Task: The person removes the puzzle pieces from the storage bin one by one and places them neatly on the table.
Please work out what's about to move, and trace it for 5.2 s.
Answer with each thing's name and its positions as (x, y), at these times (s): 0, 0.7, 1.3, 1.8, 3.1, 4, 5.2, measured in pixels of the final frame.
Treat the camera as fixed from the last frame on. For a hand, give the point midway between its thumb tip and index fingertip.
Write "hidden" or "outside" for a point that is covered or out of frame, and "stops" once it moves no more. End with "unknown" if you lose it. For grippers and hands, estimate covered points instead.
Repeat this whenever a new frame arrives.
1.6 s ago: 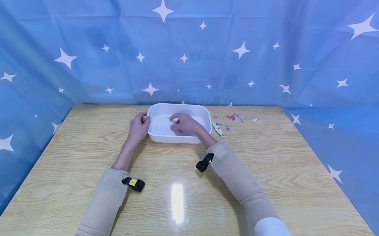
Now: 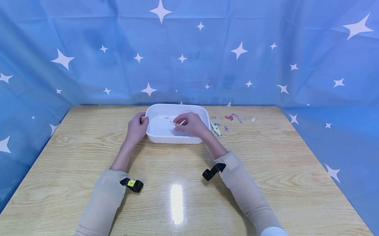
pale yellow puzzle piece: (177, 124) (194, 116) (220, 114) (232, 120) (234, 130) stops
right hand: (178, 126) (196, 119) (222, 116) (237, 123) (238, 123) (211, 113) (178, 117)

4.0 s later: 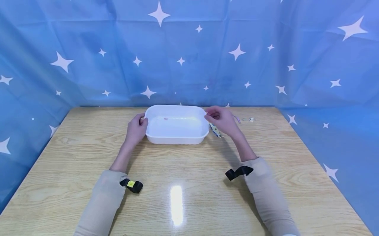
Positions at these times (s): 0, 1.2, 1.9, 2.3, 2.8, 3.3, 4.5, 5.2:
small pink puzzle piece: (166, 119) (166, 119) (166, 120) (167, 120) (168, 121) (169, 121) (193, 118) (222, 119)
right hand: (210, 114) (177, 119) (171, 122) (172, 124) (171, 125) (173, 121) (199, 118) (228, 121)

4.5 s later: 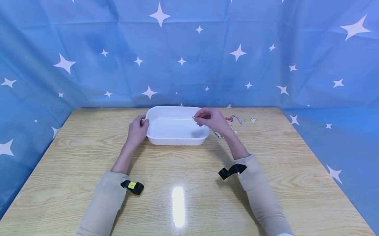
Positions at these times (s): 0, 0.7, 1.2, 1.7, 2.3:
small pink puzzle piece: (193, 118) (223, 119) (239, 126) (241, 130) (242, 132)
right hand: (199, 119) (229, 121) (245, 127) (248, 131) (249, 132)

